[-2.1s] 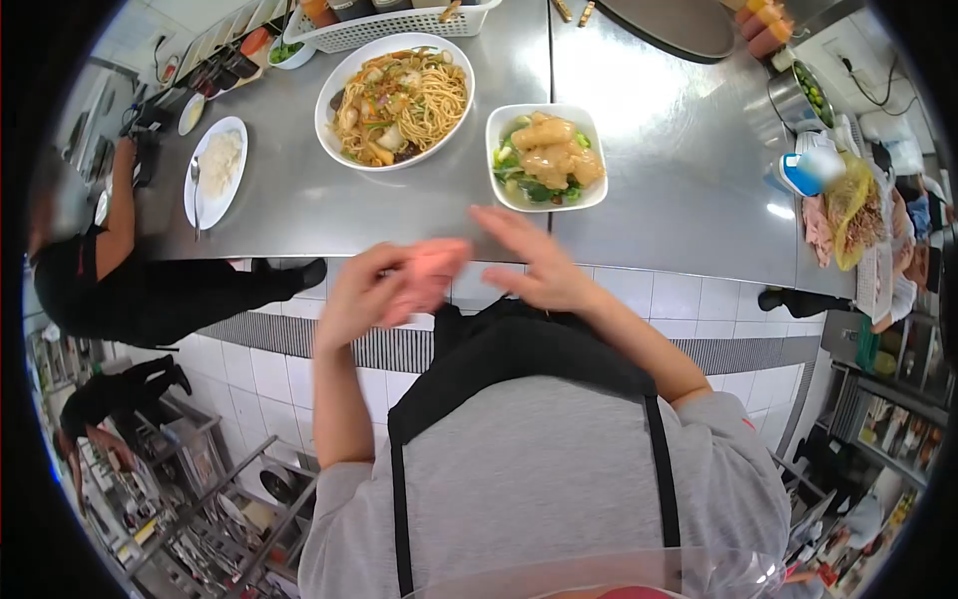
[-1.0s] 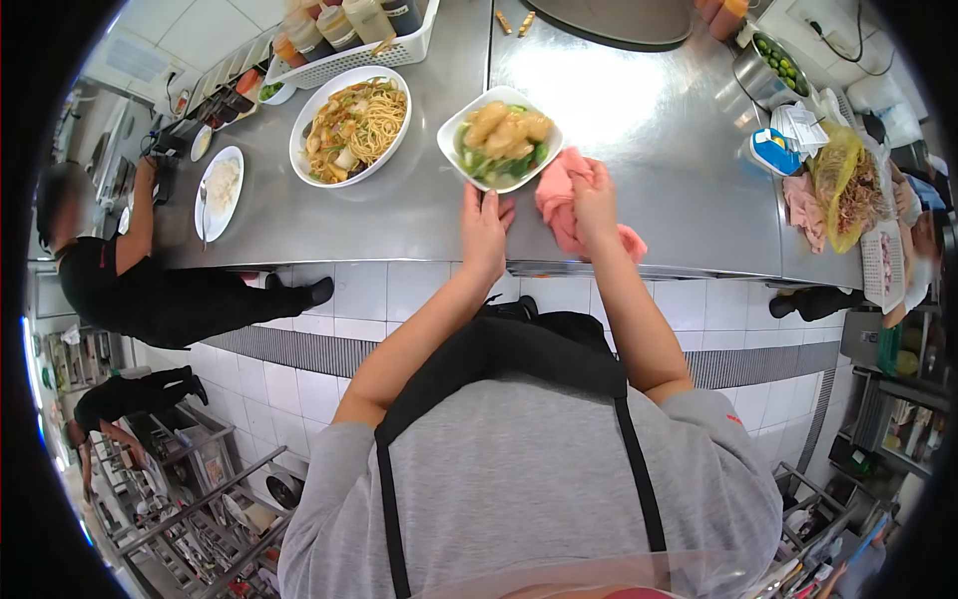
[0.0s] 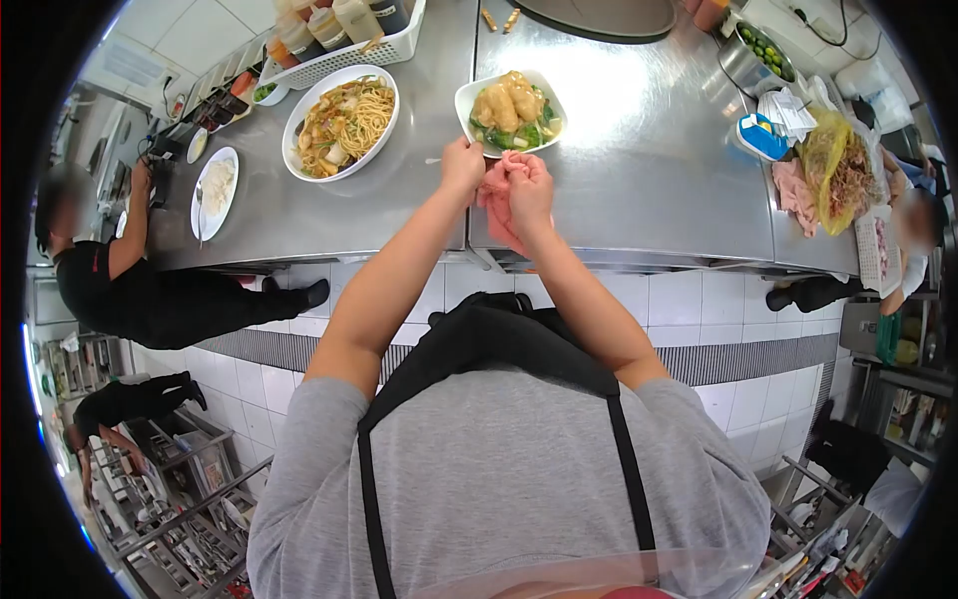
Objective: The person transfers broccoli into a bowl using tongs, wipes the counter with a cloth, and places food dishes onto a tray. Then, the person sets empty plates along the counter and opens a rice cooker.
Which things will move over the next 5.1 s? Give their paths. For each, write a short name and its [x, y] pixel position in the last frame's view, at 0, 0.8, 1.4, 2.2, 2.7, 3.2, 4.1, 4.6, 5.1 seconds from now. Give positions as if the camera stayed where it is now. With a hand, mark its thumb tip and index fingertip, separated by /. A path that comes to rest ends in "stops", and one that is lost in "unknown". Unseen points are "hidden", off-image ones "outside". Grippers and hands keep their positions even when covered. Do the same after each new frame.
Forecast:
pink cleaning cloth: [501, 198] [535, 200] [573, 188] [592, 136] [573, 170] [580, 154] [600, 111] [678, 341] [617, 219]
square white bowl of broccoli and fried pieces: [510, 114] [515, 114] [511, 109] [509, 108] [508, 108] [513, 95] [499, 58] [486, 47] [543, 30]
left hand: [477, 140]/[485, 136] [462, 102]/[470, 103] [473, 128]/[468, 127] [471, 128]/[467, 124] [475, 131]/[469, 125] [479, 116]/[487, 112] [473, 82]/[483, 80] [442, 75]/[459, 74] [506, 56]/[517, 56]
right hand: [512, 155]/[508, 154] [557, 145]/[562, 143] [603, 109]/[598, 113] [566, 92]/[561, 90] [565, 134]/[560, 130] [594, 139]/[613, 121] [624, 103]/[599, 87] [687, 318]/[689, 320] [623, 124]/[638, 102]

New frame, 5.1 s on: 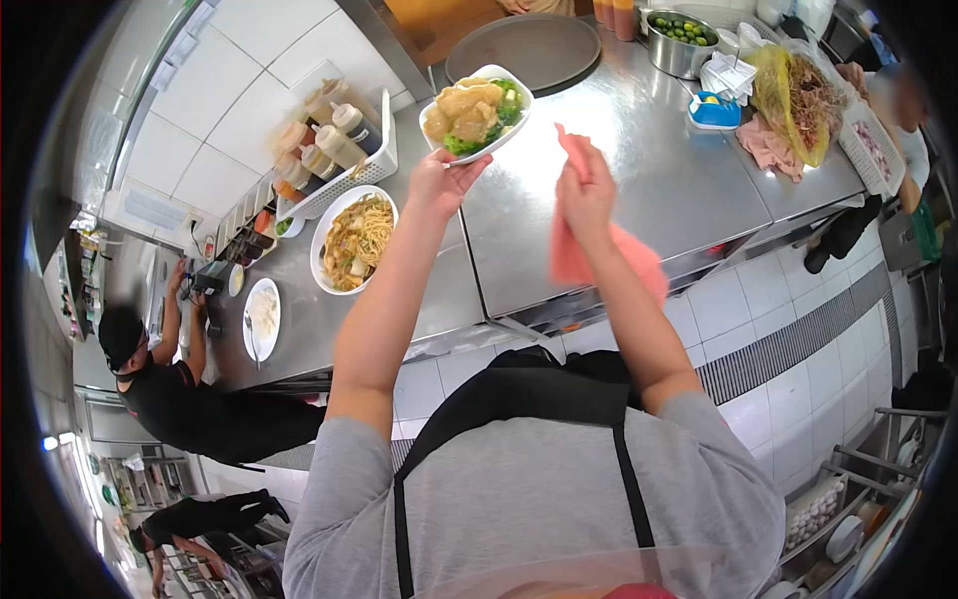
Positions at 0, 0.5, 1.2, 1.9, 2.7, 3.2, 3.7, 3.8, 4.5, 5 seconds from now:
pink cleaning cloth: [596, 247] [529, 251] [495, 142] [500, 190] [627, 160] [531, 212] [413, 335] [436, 297] [460, 235] [392, 397]
square white bowl of broccoli and fried pieces: [474, 114] [466, 128] [440, 162] [456, 162] [558, 107] stops
left hand: [453, 148]/[465, 143] [449, 162]/[460, 155] [409, 204]/[425, 195] [450, 193]/[444, 177] [567, 128]/[552, 132] [470, 282]/[478, 268] [386, 315]/[383, 301] [388, 279]/[386, 266] [372, 286]/[372, 273] [334, 373]/[327, 362]
right hand: [568, 164]/[571, 140] [499, 159]/[495, 147] [503, 118]/[486, 113] [527, 160]/[518, 143] [647, 115]/[638, 114] [523, 190]/[527, 166] [417, 345]/[410, 334] [445, 299]/[438, 300] [453, 241]/[451, 238] [389, 386]/[391, 385]

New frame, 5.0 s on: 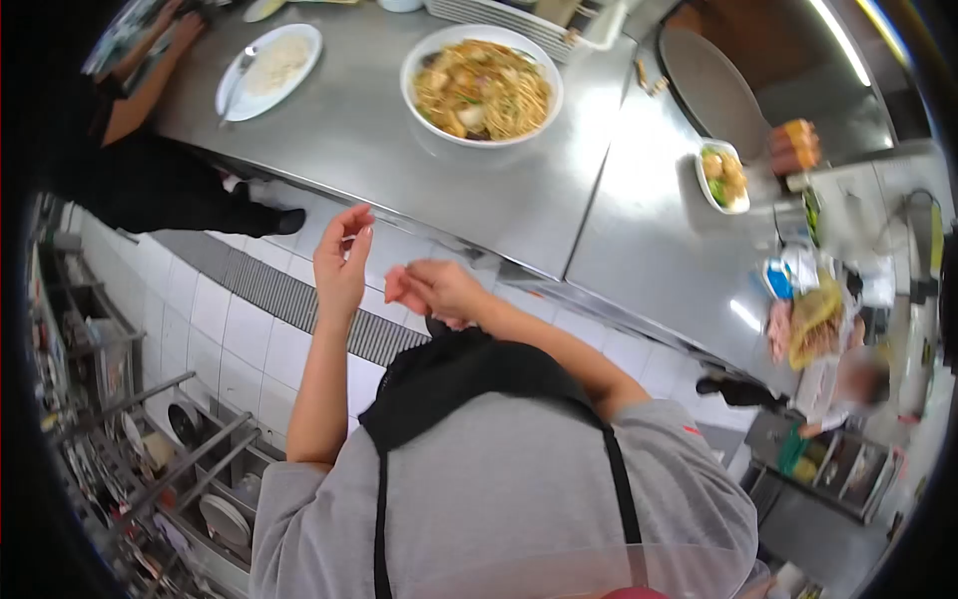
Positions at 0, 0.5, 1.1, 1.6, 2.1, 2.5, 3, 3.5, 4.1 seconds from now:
pink cleaning cloth: [404, 288] [713, 296] [757, 273] [753, 257] [743, 267] [735, 267] [720, 248] [713, 252] [650, 175]
square white bowl of broccoli and fried pieces: [723, 175] [723, 175] [723, 175] [717, 198] [715, 201] [715, 201] [716, 201] [735, 202] [712, 190]
left hand: [368, 225]/[365, 202] [736, 279]/[740, 275] [718, 206]/[692, 181] [702, 210]/[687, 183] [700, 217]/[690, 197] [705, 222]/[687, 195] [706, 223]/[694, 202] [712, 246]/[708, 236] [657, 190]/[660, 167]
right hand: [410, 273]/[410, 272] [742, 305]/[741, 293] [769, 236]/[768, 224] [752, 217]/[743, 210] [742, 239]/[734, 228] [740, 256]/[740, 252] [731, 233]/[735, 221] [728, 268]/[719, 259] [737, 207]/[726, 202]

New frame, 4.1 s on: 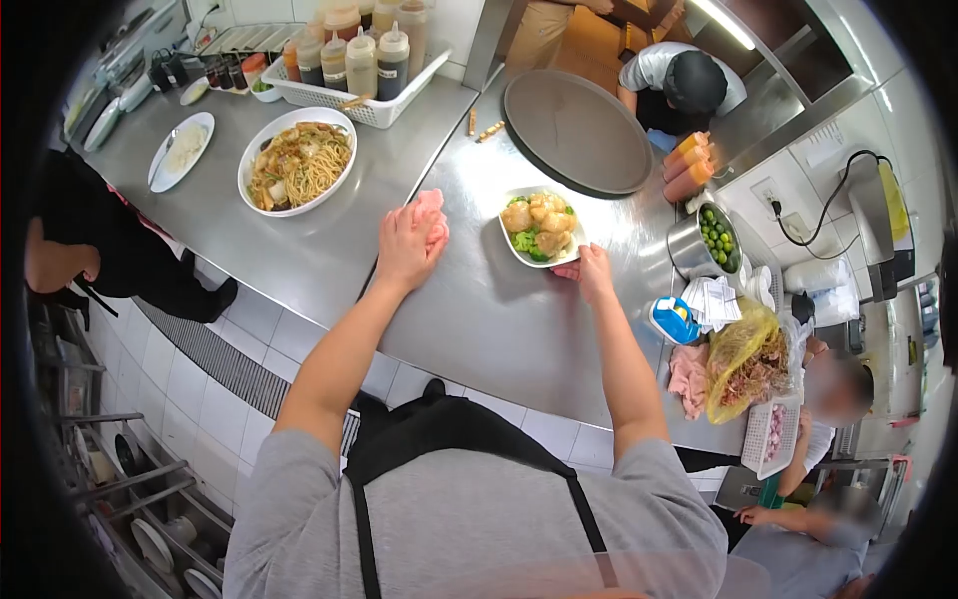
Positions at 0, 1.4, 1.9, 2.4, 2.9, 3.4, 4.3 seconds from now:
pink cleaning cloth: [428, 219] [310, 263] [265, 233] [266, 231] [265, 230] [261, 217] [286, 185]
square white bowl of broccoli and fried pieces: [542, 226] [549, 112] stops
large white bowl of noodles: [296, 162] [296, 164] [472, 228] [630, 151] stops
wooden clothespin: [472, 123] [472, 123] [472, 123] [472, 123] [472, 123] [465, 93] [354, 103]
left hand: [442, 233]/[438, 208] [323, 273]/[314, 256] [278, 241]/[269, 225] [278, 238]/[269, 225] [279, 236]/[272, 223] [273, 229]/[269, 215] [289, 203]/[292, 185]
right hand: [580, 240]/[569, 238] [339, 163]/[340, 158] [522, 267]/[519, 247] [632, 172]/[632, 171] [535, 145]/[544, 136] [464, 97]/[465, 96] [473, 117]/[491, 126]

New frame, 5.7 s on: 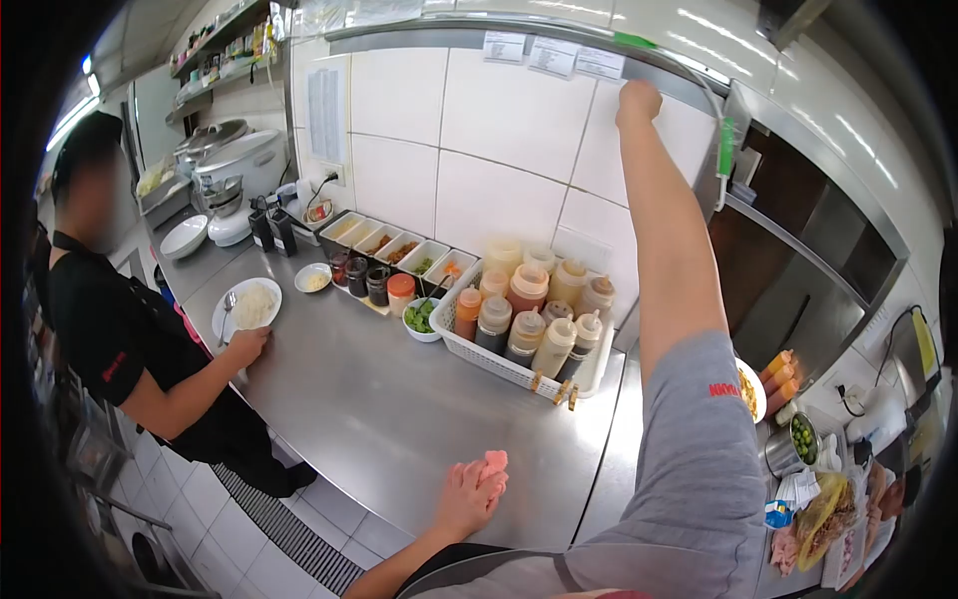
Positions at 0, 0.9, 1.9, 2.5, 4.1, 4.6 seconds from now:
pink cleaning cloth: [493, 469] [483, 458] [505, 475] [545, 517] [466, 418] [466, 418]
white paper order ticket: hidden [723, 457] [819, 486] [813, 501] hidden hidden
left hand: [496, 487]/[502, 474] [509, 494]/[511, 478] [569, 515]/[565, 502] [586, 512]/[576, 508] outside outside
right hand: [633, 72]/[632, 77] [733, 452]/[732, 452] [806, 478]/[833, 479] [676, 470]/[673, 447] [186, 562]/[189, 557] [122, 516]/[120, 509]

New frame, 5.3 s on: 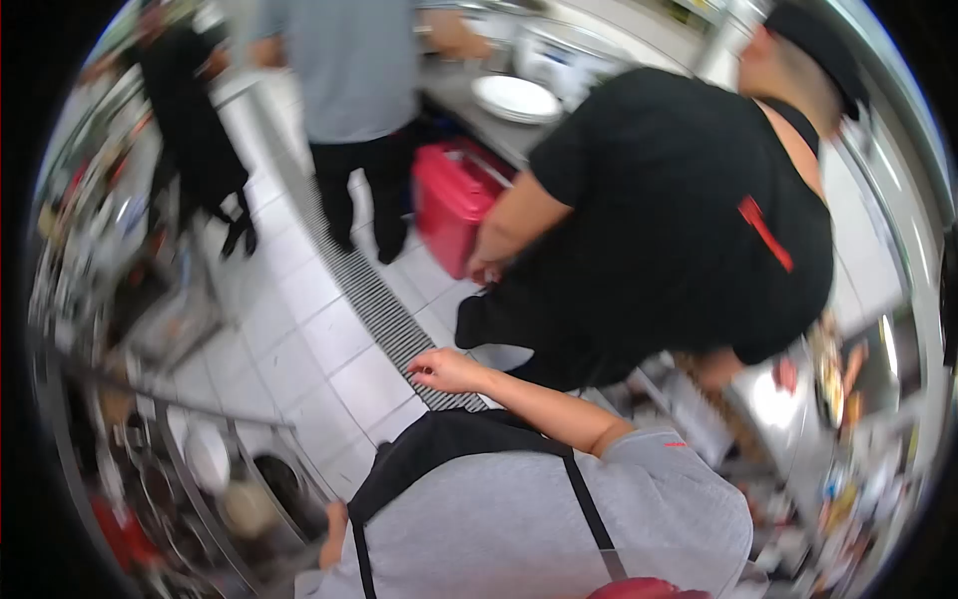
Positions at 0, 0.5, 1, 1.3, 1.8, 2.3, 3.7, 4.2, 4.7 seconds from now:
left hand: [336, 488]/[342, 494] [298, 334]/[299, 335] [387, 243]/[391, 241] [372, 200]/[375, 200] [404, 152]/[409, 155] [420, 160]/[426, 164] [433, 150]/[440, 153] [465, 101]/[468, 105] [487, 83]/[485, 107]
right hand: [417, 377]/[413, 367] [447, 411]/[454, 403] [408, 345]/[416, 356] [392, 241]/[394, 240] [401, 160]/[398, 172] [415, 166]/[414, 171] [448, 148]/[458, 150] [538, 114]/[550, 125] [550, 109]/[551, 116]

